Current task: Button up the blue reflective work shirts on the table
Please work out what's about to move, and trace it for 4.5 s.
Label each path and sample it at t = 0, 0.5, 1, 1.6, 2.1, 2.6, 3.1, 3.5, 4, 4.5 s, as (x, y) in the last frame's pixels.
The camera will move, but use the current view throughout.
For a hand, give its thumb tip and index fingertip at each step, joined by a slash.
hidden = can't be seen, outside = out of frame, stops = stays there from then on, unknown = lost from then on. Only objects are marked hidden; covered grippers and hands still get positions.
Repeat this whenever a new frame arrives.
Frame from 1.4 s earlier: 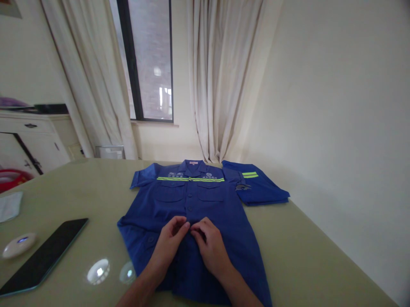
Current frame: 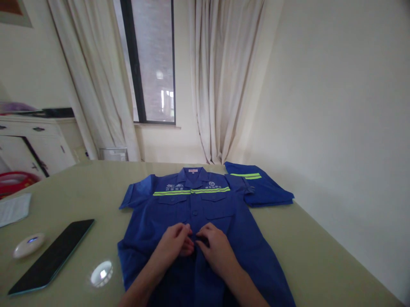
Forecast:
blue work shirt with reflective stripe and two chest logos: (193, 222) (194, 223) (194, 221) (193, 220) (193, 221) (194, 224) (187, 249) (191, 239) stops
left hand: (196, 227)/(194, 237) (190, 225)/(190, 239) (194, 224)/(191, 228) (195, 226)/(196, 226) (195, 226)/(195, 228) (196, 242)/(202, 228) outside/(196, 274) (186, 225)/(187, 230) (187, 223)/(190, 225) (191, 221)/(192, 224)
right hand: (200, 242)/(195, 239) (199, 232)/(195, 236) (197, 232)/(192, 232) (198, 232)/(193, 236) (198, 231)/(195, 236) (203, 226)/(200, 216) (190, 231)/(189, 230) (194, 235)/(190, 234) (195, 225)/(193, 229) (194, 225)/(192, 231)

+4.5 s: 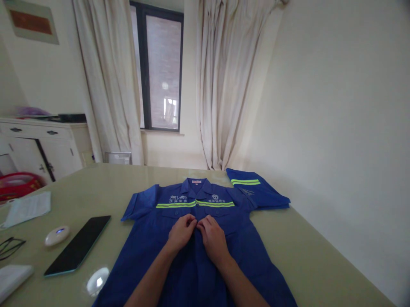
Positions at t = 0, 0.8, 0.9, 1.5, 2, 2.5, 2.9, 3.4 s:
blue work shirt with reflective stripe and two chest logos: (197, 237) (196, 238) (198, 238) (198, 242) (198, 254) (198, 245) (200, 241) (200, 247)
left hand: (196, 220)/(197, 223) (196, 218)/(197, 221) (197, 218)/(198, 222) (192, 222)/(198, 220) (194, 255)/(201, 243) (197, 217)/(198, 219) (198, 216)/(199, 218) (205, 228)/(208, 224)
right hand: (200, 223)/(198, 228) (201, 223)/(198, 227) (202, 222)/(199, 226) (203, 225)/(202, 218) (201, 224)/(201, 217) (202, 220)/(199, 223) (202, 220)/(200, 223) (209, 215)/(206, 209)

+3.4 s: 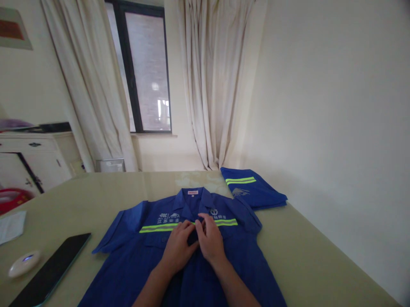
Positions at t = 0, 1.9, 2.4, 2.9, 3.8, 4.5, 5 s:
blue work shirt with reflective stripe and two chest logos: (191, 258) (179, 246) (142, 214) (90, 216) stops
blue work shirt with reflective stripe and one chest logo: (252, 188) (252, 188) (252, 188) (252, 188) (249, 190) (189, 221) (180, 231)
left hand: (196, 237)/(200, 231) (172, 274)/(187, 255) (116, 180)/(116, 170) (140, 233)/(145, 224) (148, 225)/(152, 221) (192, 259)/(199, 242) (179, 261)/(191, 233)
right hand: (200, 221)/(198, 215) (239, 219)/(235, 217) (242, 219)/(237, 217) (240, 220)/(235, 218) (238, 206)/(236, 203) (233, 219)/(227, 216) (207, 237)/(203, 231)

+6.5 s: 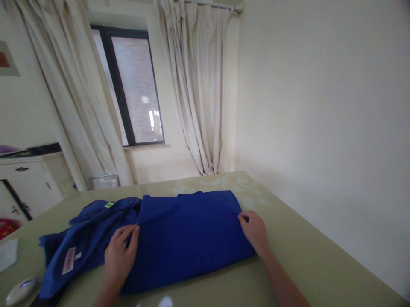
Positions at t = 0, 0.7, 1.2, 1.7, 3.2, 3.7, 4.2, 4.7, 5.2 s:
blue work shirt with reflective stripe and one chest logo: (187, 237) (190, 240) (188, 232) (196, 269) (201, 235) (199, 240) (195, 235) (190, 235) (191, 238)
left hand: (139, 229)/(138, 228) (175, 281)/(181, 245) (121, 240)/(134, 234) outside/(178, 288) (155, 221)/(156, 211) (192, 241)/(194, 226) (190, 232)/(194, 225) (180, 242)/(188, 234) (178, 244)/(187, 240)
right hand: (240, 215)/(237, 216) (223, 242)/(220, 224) (244, 222)/(240, 213) (247, 273)/(239, 257) unknown

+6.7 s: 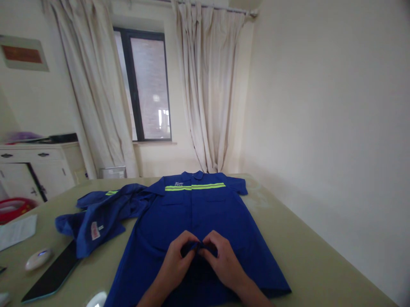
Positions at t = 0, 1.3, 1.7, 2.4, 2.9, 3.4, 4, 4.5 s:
blue work shirt with reflective stripe and one chest logo: (193, 226) (193, 225) (192, 226) (195, 224) (195, 224) (194, 223) (195, 225) (196, 241)
left hand: (196, 246)/(200, 247) (192, 240)/(194, 257) (181, 238)/(192, 233) (196, 234)/(197, 239) (194, 228)/(196, 235) (193, 228)/(196, 234) (194, 232)/(197, 228) (198, 269)/(203, 257)
right hand: (201, 251)/(203, 249) (211, 232)/(207, 240) (193, 237)/(199, 234) (204, 226)/(200, 225) (197, 236)/(195, 235) (197, 236)/(195, 238) (204, 236)/(198, 226) (200, 238)/(198, 237)

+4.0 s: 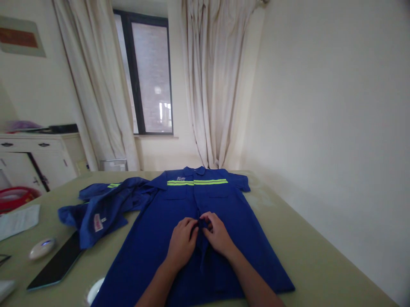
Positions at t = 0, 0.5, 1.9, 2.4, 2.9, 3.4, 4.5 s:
blue work shirt with reflective stripe and one chest logo: (197, 219) (199, 235) (200, 233) (198, 230) (198, 227) (199, 228) (201, 231)
left hand: (196, 227)/(199, 223) (200, 263)/(205, 251) (197, 222)/(200, 220) (196, 215)/(196, 219) (196, 214)/(198, 216) (197, 219)/(201, 216) (199, 211)/(200, 214)
right hand: (206, 231)/(200, 221) (203, 233)/(200, 231) (204, 225)/(202, 228) (203, 217)/(200, 221) (201, 217)/(200, 219) (205, 218)/(202, 215) (203, 214)/(202, 216)

